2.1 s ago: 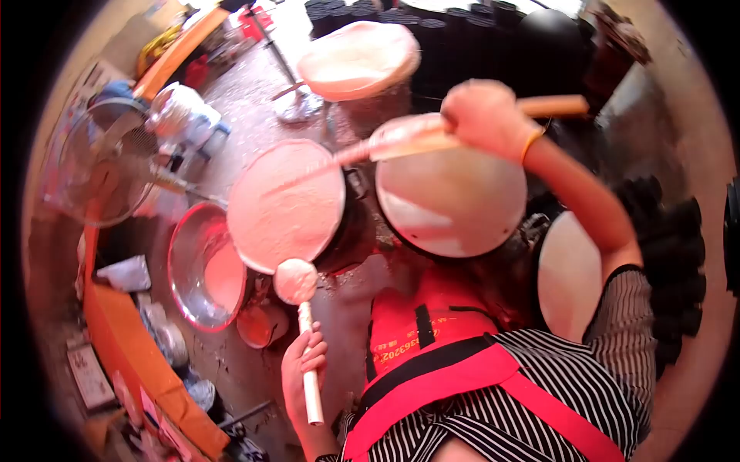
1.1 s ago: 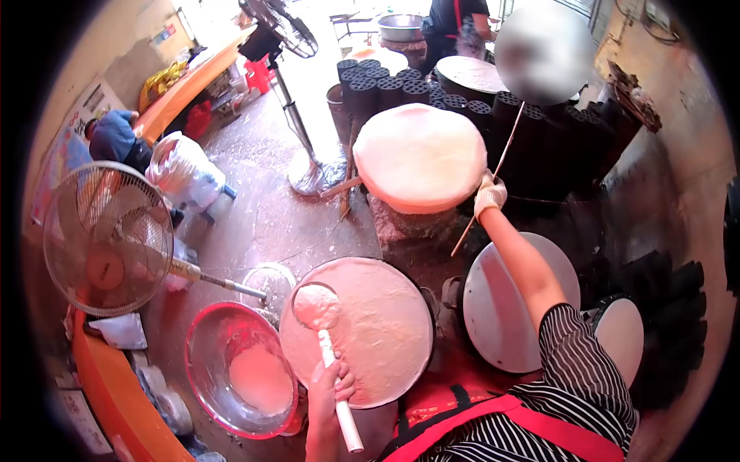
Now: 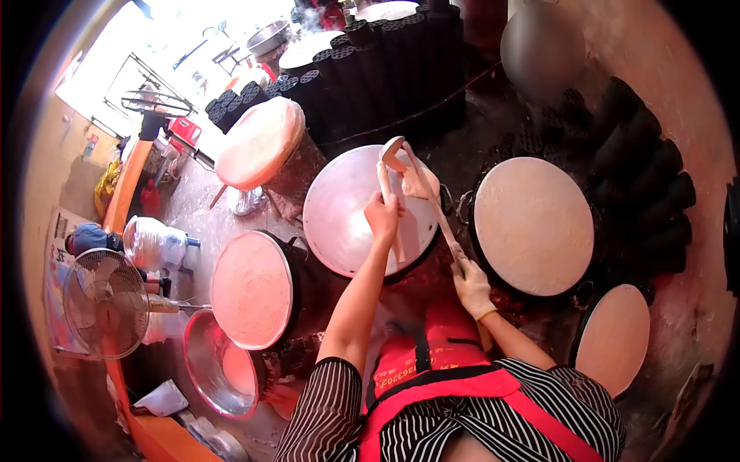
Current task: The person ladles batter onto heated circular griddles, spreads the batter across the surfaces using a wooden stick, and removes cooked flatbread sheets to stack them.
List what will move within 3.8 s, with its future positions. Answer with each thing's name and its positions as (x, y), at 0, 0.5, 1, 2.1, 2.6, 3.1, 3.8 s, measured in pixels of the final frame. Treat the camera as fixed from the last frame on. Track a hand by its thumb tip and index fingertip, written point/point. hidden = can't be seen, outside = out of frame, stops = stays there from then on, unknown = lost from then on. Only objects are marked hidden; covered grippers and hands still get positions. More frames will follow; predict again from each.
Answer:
ladle with white handle: (387, 185) (327, 196) (314, 301) (344, 359) (346, 371) (322, 350) (267, 397)
long flat wooden stick: (445, 229) (424, 249) (402, 242) (406, 218) (398, 206) (439, 224) (307, 266)
left hand: (395, 196)/(391, 197) (336, 208)/(331, 207) (323, 312)/(326, 319) (364, 358)/(368, 358) (368, 372)/(370, 370) (340, 358)/(344, 355) (283, 410)/(285, 401)
right hand: (454, 266)/(458, 251) (423, 256)/(430, 243) (401, 249)/(404, 234) (431, 223)/(421, 220) (415, 206)/(404, 204) (439, 234)/(436, 227) (304, 265)/(308, 263)

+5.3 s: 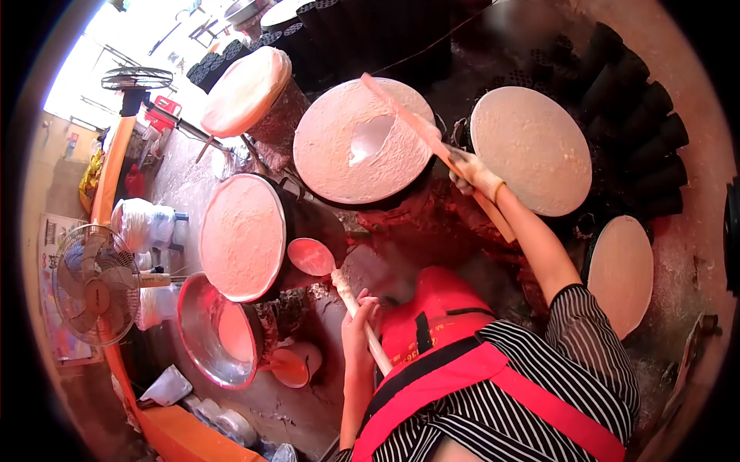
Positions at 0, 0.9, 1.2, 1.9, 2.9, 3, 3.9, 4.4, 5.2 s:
ladle with white handle: (342, 289) (327, 288) (328, 289) (338, 197) (332, 279) (331, 279) (262, 332) (206, 341) (195, 316)
long flat wooden stick: (442, 151) (407, 204) (423, 166) (384, 217) (451, 184) (444, 193) (328, 149) (299, 196) (355, 277)
left hand: (367, 302)/(369, 299) (343, 303)/(342, 306) (344, 306)/(344, 306) (351, 196)/(351, 200) (339, 285)/(342, 285) (339, 286)/(342, 284) (271, 342)/(273, 332) (210, 350)/(212, 342) (194, 328)/(202, 319)
right hand: (451, 155)/(445, 149) (404, 208)/(409, 193) (416, 168)/(419, 160) (391, 231)/(389, 219) (478, 215)/(471, 196) (472, 222)/(467, 205) (324, 148)/(322, 148) (293, 192)/(297, 182) (369, 313)/(370, 301)

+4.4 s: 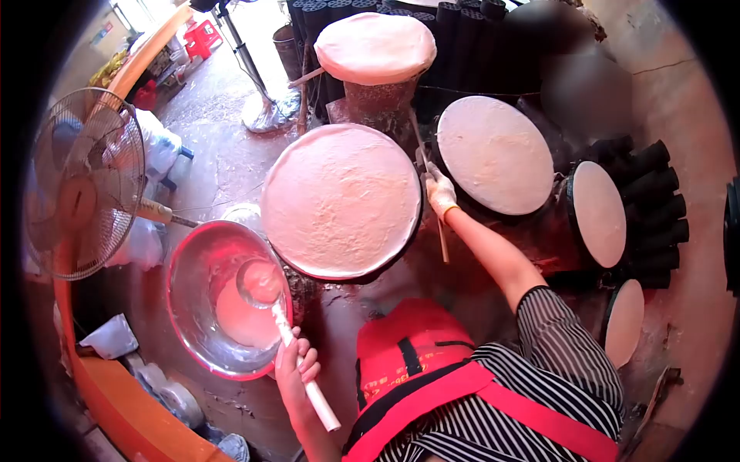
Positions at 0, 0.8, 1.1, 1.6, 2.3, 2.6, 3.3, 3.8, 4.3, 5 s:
ladle with white handle: (283, 326) (291, 287) (303, 332) (365, 343) (314, 372) (266, 377) (255, 339) (253, 334) (232, 357) (224, 329)
long flat wooden stick: (429, 179) (461, 278) (418, 166) (476, 299) (333, 287) (286, 257) (444, 26) (413, 38) (229, 246) (252, 302)
round thin flatbread sheet: (340, 201) (340, 201) (340, 201) (340, 201) (342, 197) (328, 193) (375, 44) stops
left hand: (290, 341)/(294, 328) (286, 306)/(302, 294) (299, 358)/(311, 350) (359, 364)/(373, 345) (319, 379)/(323, 369) (273, 380)/(276, 374) (256, 343)/(257, 342) (256, 344)/(259, 332) (233, 353)/(233, 353) (229, 334)/(228, 334)
right hand: (428, 173)/(429, 164) (470, 316)/(472, 304) (424, 199)/(426, 191) (481, 308)/(478, 314) (376, 278)/(366, 263) (318, 248)/(327, 238) (432, 27)/(432, 33) (409, 45)/(407, 43) (228, 241)/(230, 242) (286, 315)/(278, 303)

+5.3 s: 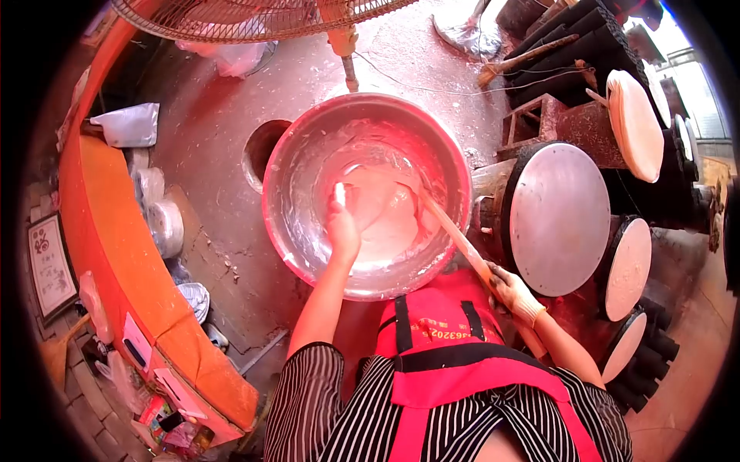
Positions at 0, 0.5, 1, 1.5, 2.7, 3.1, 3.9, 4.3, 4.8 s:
ladle with white handle: (343, 199) (384, 219) (382, 361) (306, 347) (616, 251) (600, 256) (423, 306) (426, 305) (449, 322)
long flat wooden stick: (476, 261) (455, 260) (486, 307) (512, 290) (587, 298) (582, 296) (570, 286) (580, 298) (590, 294)
left hand: (349, 214)/(332, 197) (393, 226)/(390, 225) (393, 366)/(395, 345) (302, 340)/(311, 350) (612, 263)/(609, 256) (592, 274)/(588, 277) (437, 311)/(432, 311) (439, 312)/(437, 316) (464, 326)/(462, 321)
right hand: (493, 279)/(485, 265) (485, 287)/(473, 261) (537, 329)/(528, 317) (547, 317)/(545, 314) (568, 332)/(572, 323) (577, 309)/(580, 295) (564, 297)/(571, 283) (578, 305)/(582, 294) (592, 294)/(593, 280)

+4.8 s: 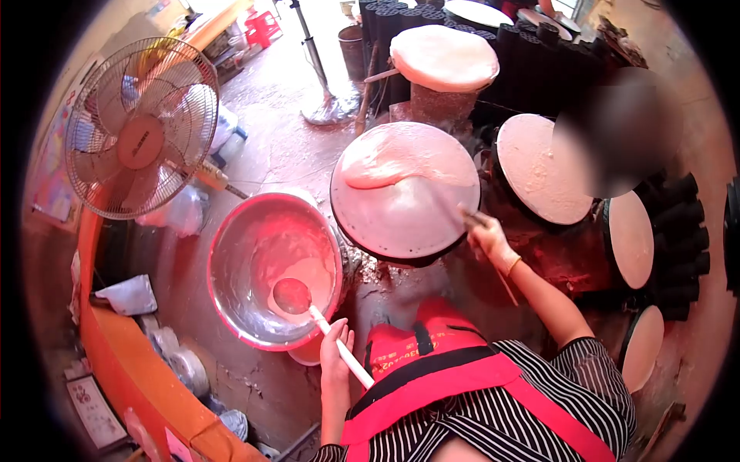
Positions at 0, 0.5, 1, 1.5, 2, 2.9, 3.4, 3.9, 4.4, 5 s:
ladle with white handle: (321, 323) (347, 344) (362, 361) (336, 321) (263, 367) (282, 361) (341, 347) (356, 335) (372, 322) (388, 255)
long flat wooden stick: (468, 222) (481, 188) (444, 180) (486, 260) (328, 226) (393, 283) (458, 253) (474, 251) (451, 251) (456, 262)
left hand: (338, 322)/(341, 320) (364, 338)/(366, 335) (380, 355)/(380, 354) (353, 328)/(355, 324) (280, 373)/(281, 374) (282, 363)/(289, 365) (343, 349)/(351, 350) (360, 338)/(367, 336) (379, 333)/(381, 332) (400, 263)/(396, 261)
right hand: (466, 219)/(461, 207) (477, 189)/(466, 183) (470, 189)/(455, 184) (520, 281)/(510, 273) (327, 232)/(323, 236) (403, 300)/(400, 281) (479, 277)/(470, 262) (475, 255)/(472, 241) (451, 268)/(451, 255) (458, 285)/(460, 272)

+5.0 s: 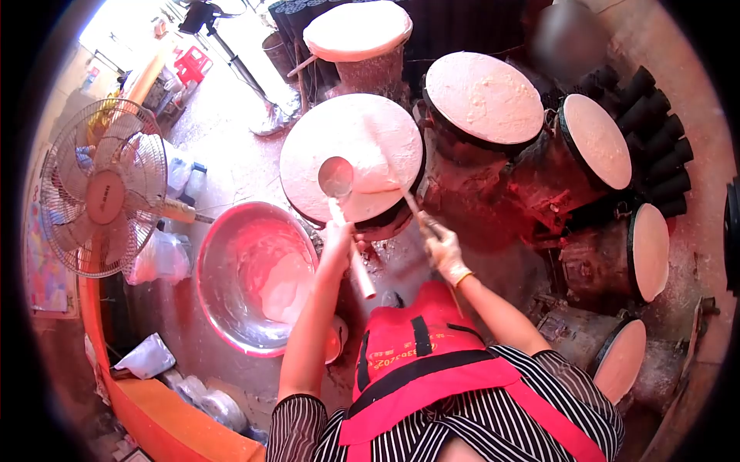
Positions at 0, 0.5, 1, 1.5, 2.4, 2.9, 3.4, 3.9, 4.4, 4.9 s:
ladle with white handle: (341, 219) (295, 247) (324, 248) (597, 259) (678, 212) (685, 259) (693, 294) (693, 295) (677, 263) (686, 217)
long flat wooden stick: (414, 208) (410, 203) (390, 300) (653, 295) (700, 317) hidden (616, 431) (650, 370) (657, 303) (665, 275)
round thin flatbread sheet: (650, 251) (650, 251) (650, 251) (650, 251) (683, 273) hidden (608, 459) stops
left hand: (355, 223)/(351, 223) (301, 257)/(298, 262) (327, 255)/(326, 261) (592, 261)/(596, 265) (677, 213)/(676, 217) (682, 258)/(684, 264) (683, 305)/(681, 310) (692, 295)/(690, 297) (673, 257)/(674, 257) (680, 215)/(680, 215)
right hand: (424, 229)/(422, 217) (416, 218)/(412, 206) (406, 323)/(403, 306) (645, 301)/(642, 302) (698, 312)/(694, 315) unknown

